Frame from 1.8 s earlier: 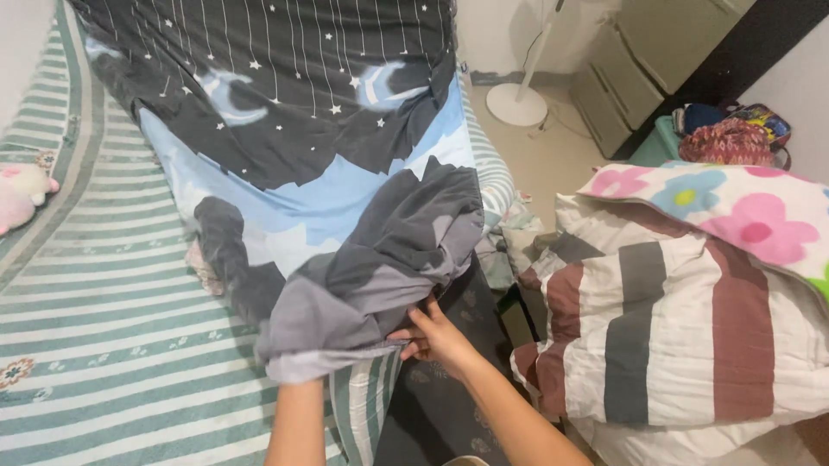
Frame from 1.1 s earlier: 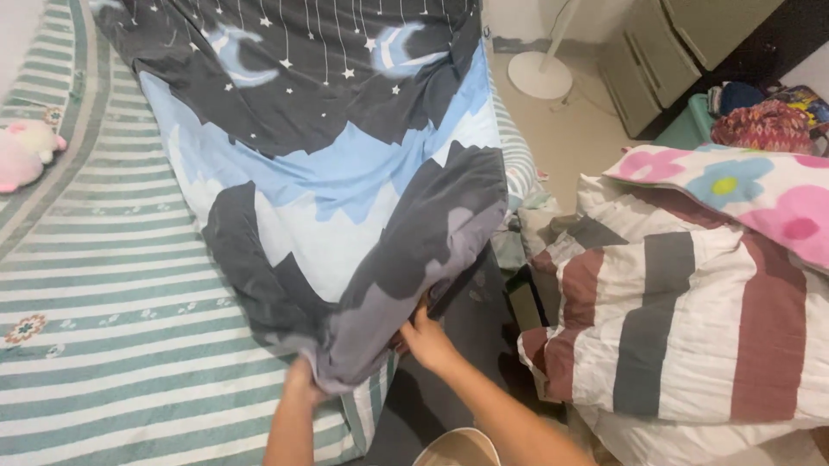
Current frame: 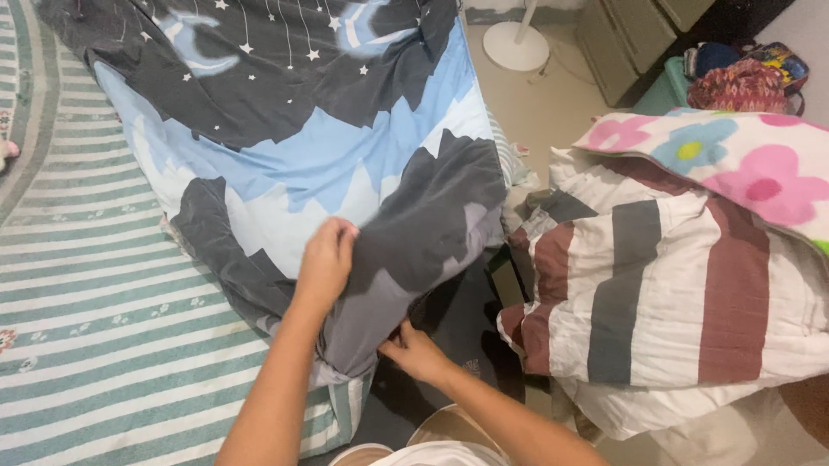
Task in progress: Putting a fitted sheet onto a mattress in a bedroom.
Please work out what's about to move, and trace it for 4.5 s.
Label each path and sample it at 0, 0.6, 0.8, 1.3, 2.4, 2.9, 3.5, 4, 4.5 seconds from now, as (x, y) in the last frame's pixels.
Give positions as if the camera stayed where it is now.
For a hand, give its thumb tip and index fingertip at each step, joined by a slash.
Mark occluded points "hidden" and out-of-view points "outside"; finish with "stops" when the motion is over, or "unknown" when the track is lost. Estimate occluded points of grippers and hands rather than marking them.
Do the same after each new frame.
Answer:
moon and mountain print fitted sheet: (298, 149) (298, 132) (299, 132) (304, 134) (286, 132) (271, 139) (203, 159) (235, 153) (289, 143)
green and white striped mattress: (117, 272) (109, 261) (111, 253) (112, 251) (98, 257) (88, 261) (5, 327) (11, 318) (56, 276)
left hand: (351, 230)/(349, 231) (302, 175)/(296, 178) (418, 246)/(392, 230) (436, 311)/(425, 301) (440, 311)/(448, 241) (450, 289)/(428, 240) (350, 185)/(338, 173) (454, 239)/(448, 236) (358, 209)/(352, 186)
right hand: (378, 346)/(388, 323) (361, 357)/(361, 346) (362, 358)/(362, 348) (363, 361)/(358, 338) (493, 222)/(495, 222) (458, 179)/(466, 163) (323, 250)/(324, 228) (354, 252)/(358, 251) (499, 233)/(474, 231)

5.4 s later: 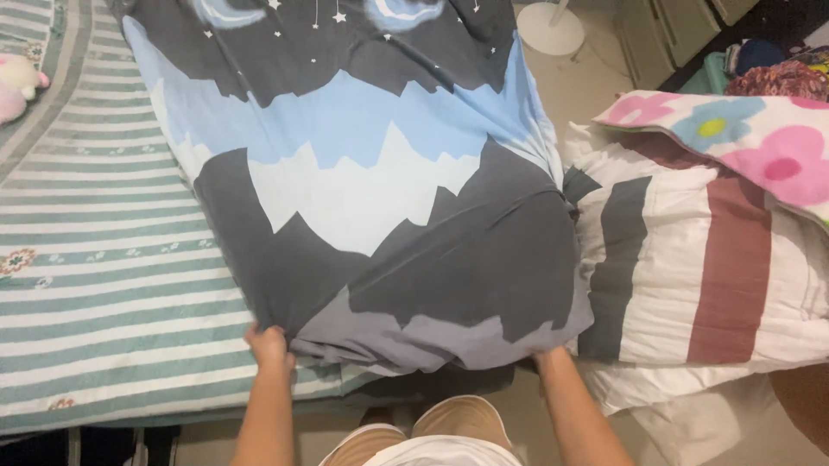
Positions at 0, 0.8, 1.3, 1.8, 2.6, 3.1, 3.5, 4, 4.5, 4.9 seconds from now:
moon and mountain print fitted sheet: (363, 129) (366, 143) (352, 128) (349, 117) (313, 97) (280, 95) (269, 96) (275, 118) (272, 128) (246, 130)
green and white striped mattress: (123, 233) (97, 240) stops
pale pink floral cloth: (199, 174) (199, 174) (199, 174) (199, 174) (199, 174) (199, 174) (194, 192) (173, 304) (130, 321) (216, 161)
left hand: (280, 329)/(262, 320) (270, 311)/(263, 289) (285, 287)/(281, 297) (271, 248)/(291, 245) (168, 181)/(182, 178) (122, 133)/(129, 134) (127, 148)/(126, 151) (140, 254)/(146, 257) (113, 320)/(119, 326) (59, 386)/(78, 382)
right hand: (550, 279)/(532, 267) (408, 384)/(400, 386) (304, 315)/(310, 309) (314, 286)/(323, 293) (220, 260)/(217, 255) (181, 215)/(180, 204) (165, 229)/(170, 219) (138, 292)/(151, 280) (138, 302)/(122, 290) (200, 131)/(201, 109)

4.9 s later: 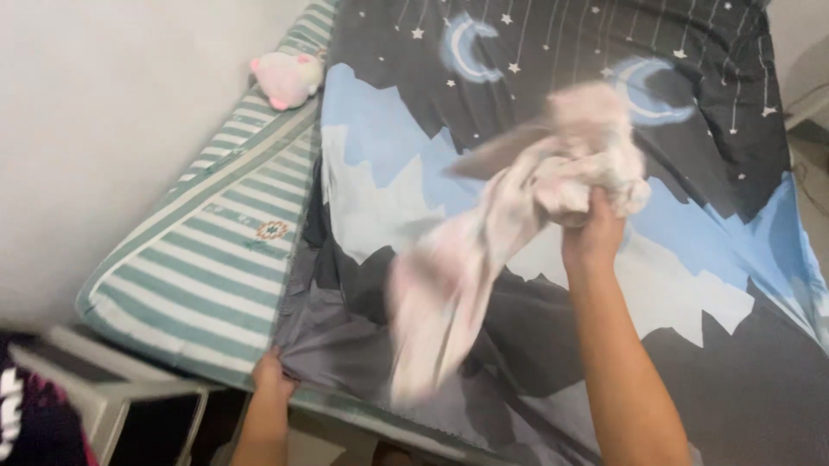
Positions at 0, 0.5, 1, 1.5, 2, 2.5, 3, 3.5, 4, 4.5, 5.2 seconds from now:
moon and mountain print fitted sheet: (544, 181) (520, 191) (432, 221) (393, 200) (388, 217) (418, 148) (411, 107) (374, 113) (374, 113) (374, 113) (385, 79)
pink plush toy: (286, 78) (286, 78) (286, 78) (286, 78) (286, 78) (286, 78) (286, 78) (286, 78) (314, 103) (281, 74) (382, 123)
pale pink floral cloth: (525, 207) (534, 241) stops
left hand: (278, 344)/(286, 344) (261, 321)/(241, 314) (184, 302)/(171, 267) (135, 284)/(126, 264) (163, 303)/(152, 286) (264, 255)/(267, 242) (291, 221)/(290, 208) (289, 214)/(288, 194) (286, 219)/(292, 200) (274, 226)/(277, 200) (257, 226)/(250, 216)
right hand: (587, 193)/(587, 169) (357, 339)/(353, 323) (275, 410)/(280, 407) (308, 438)/(318, 430) (275, 360)/(275, 341) (269, 243)/(275, 239) (313, 173)/(317, 159) (317, 152)/(318, 145) (336, 142)/(340, 149) (330, 109)/(322, 109) (256, 204)/(258, 212)

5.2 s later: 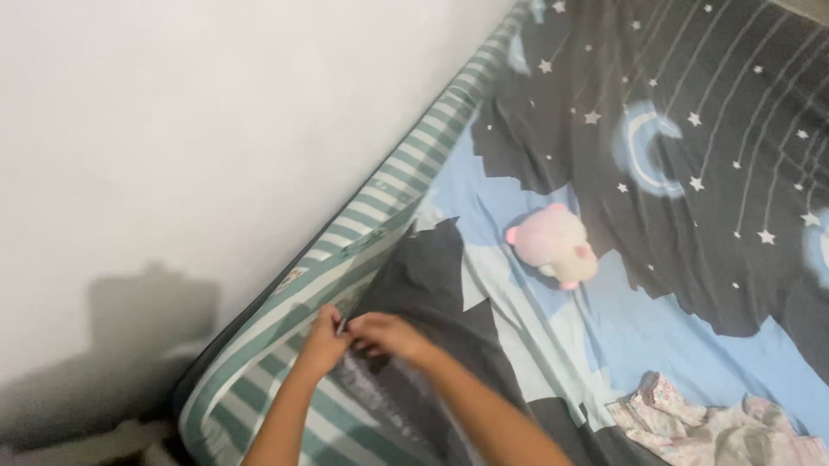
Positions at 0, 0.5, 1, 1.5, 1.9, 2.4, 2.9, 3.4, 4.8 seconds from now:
moon and mountain print fitted sheet: (622, 233) (628, 231) (646, 242) outside outside outside outside (711, 422) (653, 415)
green and white striped mattress: (330, 265) (315, 316) (299, 334) (366, 345) (385, 288) outside (373, 288) outside outside
left hand: (343, 329)/(334, 313) (230, 344)/(195, 356) (186, 326)/(214, 334) (354, 399)/(357, 385) (296, 405)/(323, 378) (342, 426)/(331, 432) (316, 388)/(321, 377) (228, 407)/(209, 394) outside
right hand: (364, 321)/(358, 324) (367, 320)/(369, 324) (376, 326)/(370, 329) outside/(353, 465) outside outside/(358, 417) outside outside outside

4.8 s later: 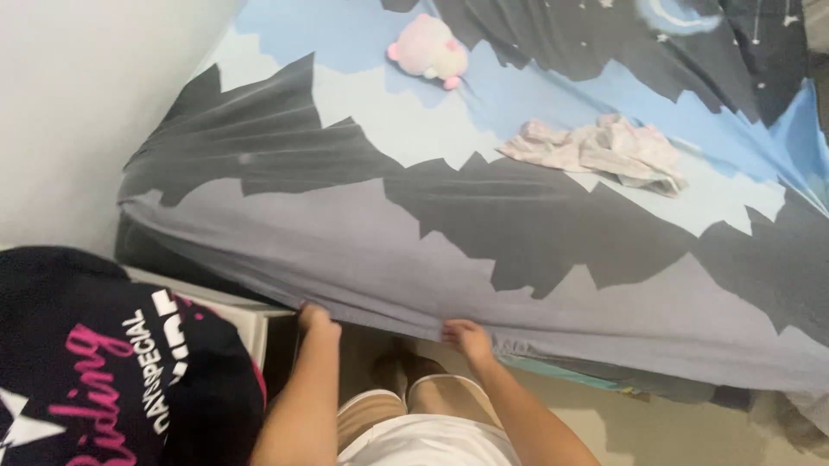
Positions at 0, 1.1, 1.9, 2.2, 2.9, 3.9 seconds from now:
moon and mountain print fitted sheet: (499, 136) (613, 144) (591, 134) (604, 120) (589, 120) (504, 90)
green and white striped mattress: (563, 373) hidden (368, 241) (405, 231) hidden hidden
left hand: (312, 303)/(322, 304) (490, 298)/(490, 294) (488, 270)/(494, 267) (495, 239)/(503, 236) (487, 268)/(469, 270) (355, 246)/(350, 251)
right hand: (454, 326)/(445, 323) (720, 365)/(705, 346) (665, 313)/(649, 304) (681, 272)/(657, 266) (794, 288)/(804, 293) (487, 231)/(483, 213)

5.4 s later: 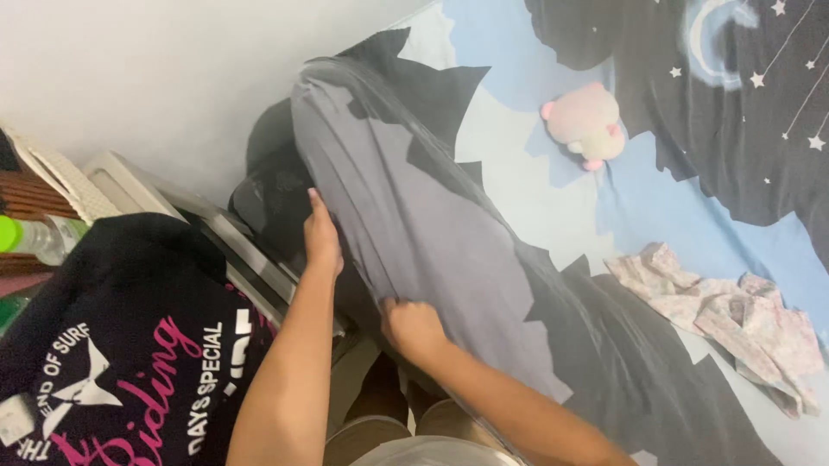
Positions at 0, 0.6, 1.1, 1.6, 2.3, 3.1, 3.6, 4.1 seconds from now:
moon and mountain print fitted sheet: (609, 194) (599, 208) (598, 227) (582, 228) (575, 233) (568, 232) (590, 217) (576, 197)
green and white striped mattress: (427, 220) (418, 236) (467, 54) (427, 113) (418, 125) (421, 139) (456, 125) (404, 254)
left hand: (309, 195)/(331, 197) (296, 190)/(318, 187) (312, 198)/(326, 202) (327, 221)/(336, 225) (334, 221)/(339, 219) (366, 226)/(341, 221) (377, 233)/(383, 249) (402, 244)/(408, 258)
right hand: (387, 320)/(391, 315) (390, 371)/(379, 355) (347, 275)/(375, 270) (330, 377)/(350, 375) (315, 405)/(318, 398) (407, 243)/(400, 236) (458, 177)/(436, 153) (366, 150)/(355, 140)

